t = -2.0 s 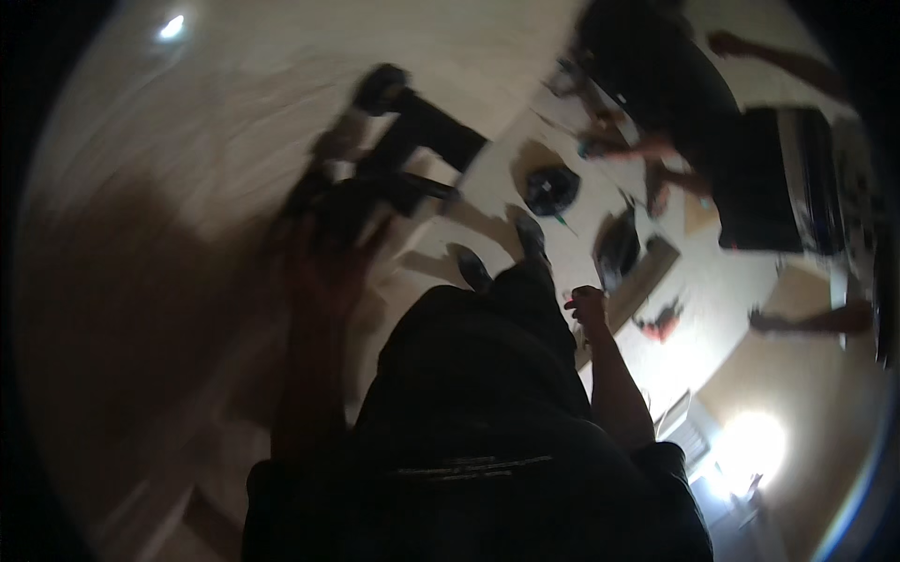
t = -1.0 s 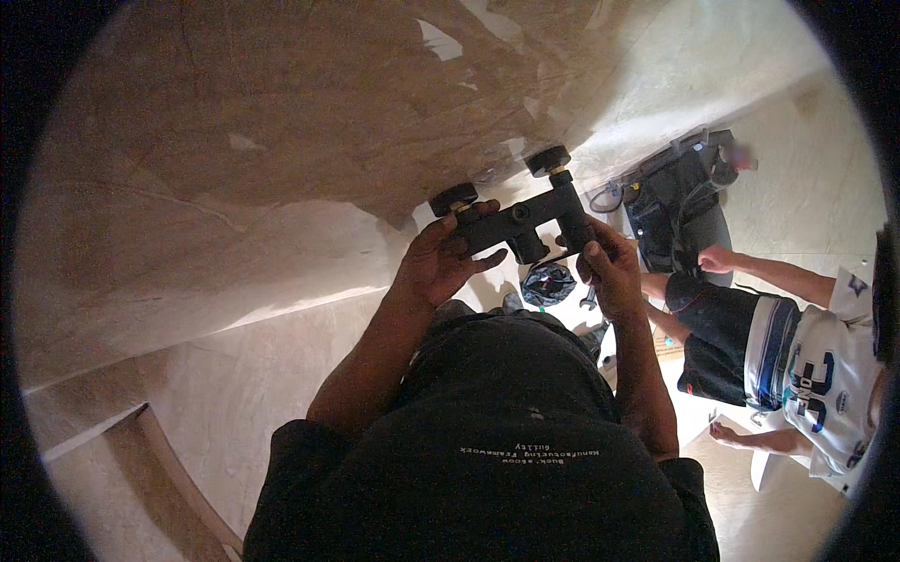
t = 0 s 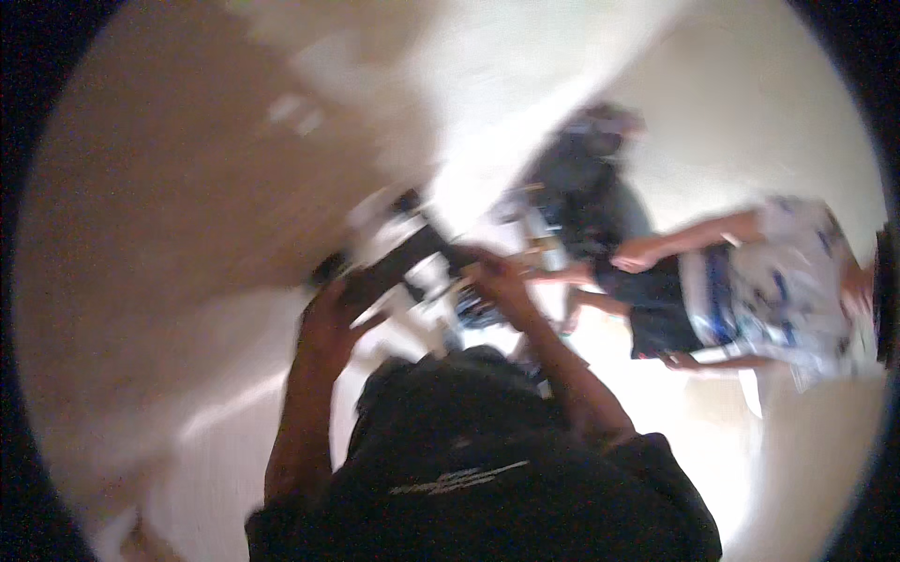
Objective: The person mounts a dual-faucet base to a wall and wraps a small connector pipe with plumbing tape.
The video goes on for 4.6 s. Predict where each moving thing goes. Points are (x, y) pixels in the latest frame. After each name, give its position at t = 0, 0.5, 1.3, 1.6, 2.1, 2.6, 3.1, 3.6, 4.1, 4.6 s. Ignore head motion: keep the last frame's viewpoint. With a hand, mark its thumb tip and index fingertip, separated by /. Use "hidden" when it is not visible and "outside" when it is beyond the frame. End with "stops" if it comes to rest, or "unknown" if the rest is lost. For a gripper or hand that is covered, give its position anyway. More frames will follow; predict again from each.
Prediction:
black dual-inlet faucet body: (401, 263) (383, 296) (393, 369) (484, 469) (507, 533) (494, 543) (554, 540) stops
small metal wrench: hidden hidden hidden (553, 452) (581, 485) (572, 493) (585, 415) hidden hidden hidden
left hand: (332, 291)/(354, 274) (312, 309)/(322, 297) (370, 373)/(346, 343) (447, 438)/(432, 396) (428, 497)/(440, 457) (421, 515)/(436, 477) (453, 459)/(459, 448) (394, 480)/(395, 480) (413, 466)/(411, 463) (401, 490)/(404, 492)
right hand: (463, 274)/(454, 254) (431, 293)/(420, 273) (456, 335)/(444, 311) (548, 416)/(528, 380) (583, 453)/(560, 416) (578, 456)/(553, 425) (590, 410)/(590, 394) (590, 426)/(592, 424) stops

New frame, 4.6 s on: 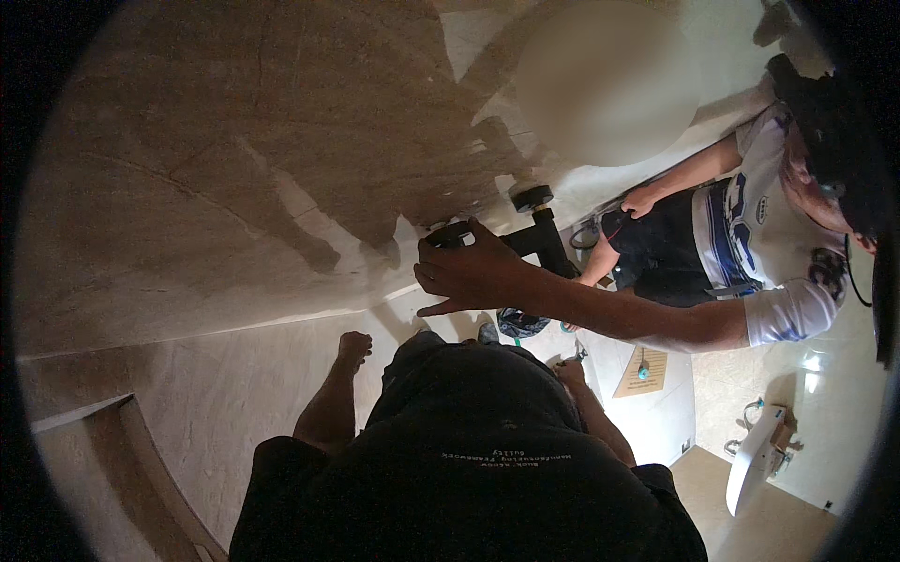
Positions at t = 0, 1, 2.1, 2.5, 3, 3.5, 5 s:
left hand: (371, 334)/(372, 339) (381, 338)/(381, 342) (390, 317)/(392, 320) (402, 315)/(403, 317) (381, 348)/(379, 352) (390, 335)/(391, 338) (370, 345)/(367, 343)

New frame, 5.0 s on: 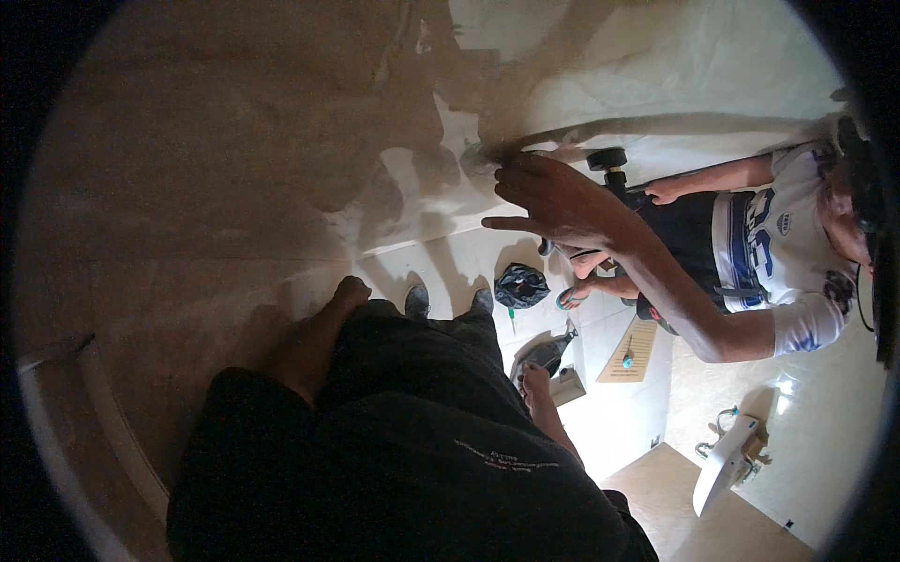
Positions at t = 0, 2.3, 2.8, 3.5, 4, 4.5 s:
left hand: (364, 298)/(360, 295) (356, 302)/(348, 299) (351, 275)/(346, 276) (332, 269)/(326, 270) (360, 284)/(352, 284) (360, 288)/(350, 294)
right hand: (523, 362)/(518, 365) (500, 376)/(499, 379) (483, 369)/(481, 370) (480, 380)/(478, 380) (473, 389)/(474, 390) (482, 385)/(477, 390)

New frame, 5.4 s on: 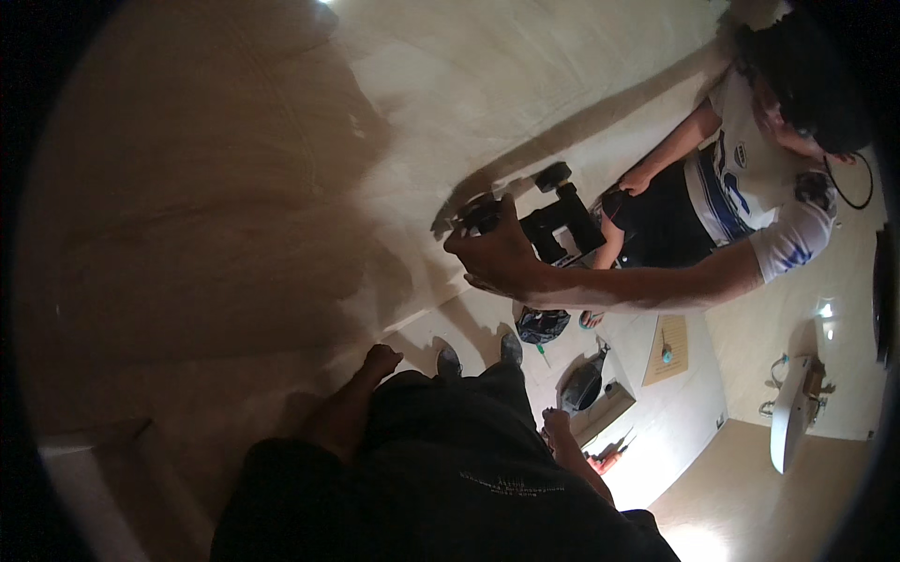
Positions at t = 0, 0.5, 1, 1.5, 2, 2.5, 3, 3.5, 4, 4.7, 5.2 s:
black dual-inlet faucet body: (547, 222) (547, 222) (547, 222) (547, 222) (547, 222) (536, 207) (542, 224) stops
small metal wrench: hidden hidden hidden (559, 404) (590, 281) hidden hidden hidden (584, 324) (581, 339) hidden
left hand: (398, 356)/(394, 360) (415, 360)/(404, 364) (407, 357)/(401, 367) (442, 295)/(439, 303) (458, 231)/(456, 224) (478, 222)/(470, 206) (457, 210)/(459, 220) (447, 260)/(458, 269) (463, 246)/(468, 251) (447, 249)/(453, 253) (441, 233)/(467, 234)
right hand: (543, 409)/(544, 416) (556, 415)/(556, 422) (557, 399)/(558, 407) (554, 375)/(556, 379) (582, 274)/(583, 276) (580, 245)/(574, 237) (571, 268)/(569, 266) (590, 316)/(593, 322) (575, 323)/(579, 328) (571, 335)/(575, 342) (577, 387)/(584, 389)

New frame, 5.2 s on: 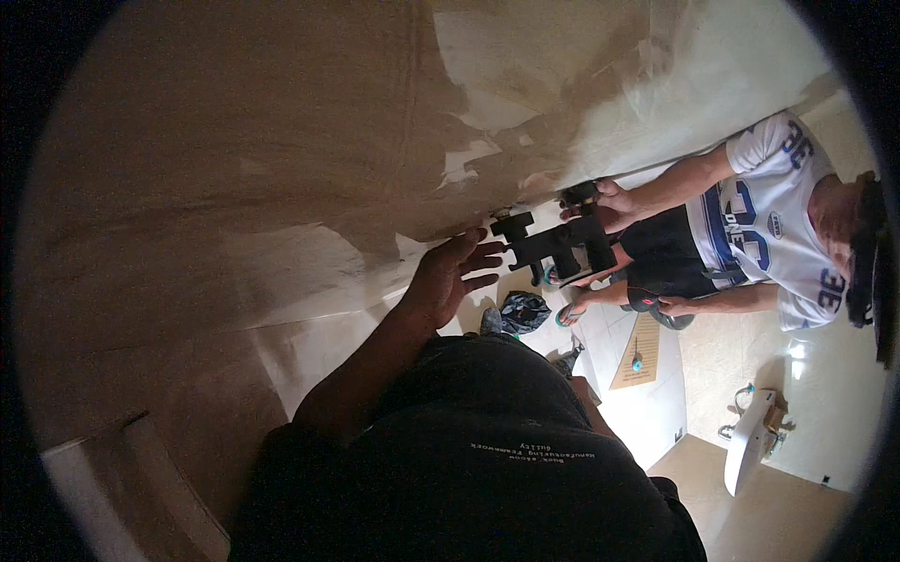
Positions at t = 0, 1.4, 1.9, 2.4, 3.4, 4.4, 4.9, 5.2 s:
black dual-inlet faucet body: (554, 242) (555, 222) (561, 218) (547, 210) (534, 210) (529, 213) stops
small metal wrench: hidden (566, 338) (571, 336) (587, 241) (613, 214) (606, 209) (593, 210) (591, 213)
left hand: (472, 232)/(488, 234) (493, 203)/(501, 196) (499, 194)/(508, 190) (492, 178)/(507, 179) (492, 180)/(501, 188) (516, 192)/(511, 198) (504, 195)/(506, 199) (498, 200)/(498, 203)
right hand: (557, 379)/(563, 381) (554, 343)/(560, 347) (559, 340)/(566, 346) (586, 248)/(577, 243) (600, 207)/(589, 217) (594, 209)/(582, 215) (584, 208)/(570, 218) (581, 212)/(569, 217)

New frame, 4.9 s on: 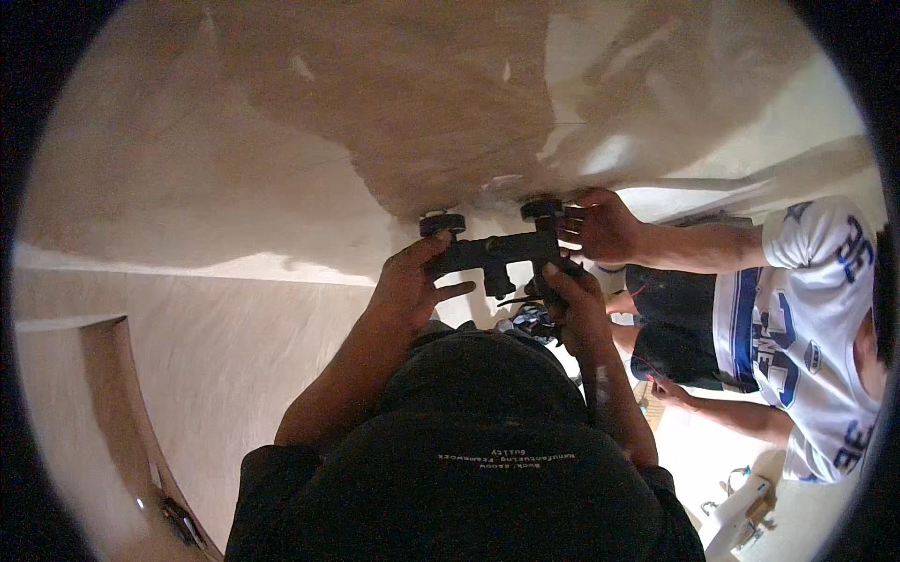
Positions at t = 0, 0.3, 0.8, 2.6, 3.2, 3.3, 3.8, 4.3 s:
black dual-inlet faucet body: (494, 253) (496, 253) (486, 255) (547, 225) (549, 215) (547, 211) (551, 262) (551, 399)
small metal wrench: (567, 268) (569, 270) hidden (598, 244) hidden hidden hidden hidden
left hand: (440, 234)/(455, 235) (440, 236)/(451, 235) (432, 225)/(457, 228) (503, 210)/(510, 220) (513, 196)/(513, 201) (516, 193)/(517, 194) (502, 250)/(511, 234) (500, 402)/(519, 382)
right hand: (550, 265)/(538, 271) (550, 268)/(541, 267) (542, 292)/(541, 287) (589, 240)/(578, 248) (591, 233)/(579, 244) (588, 228)/(575, 235) (592, 277)/(580, 277) (591, 398)/(580, 386)

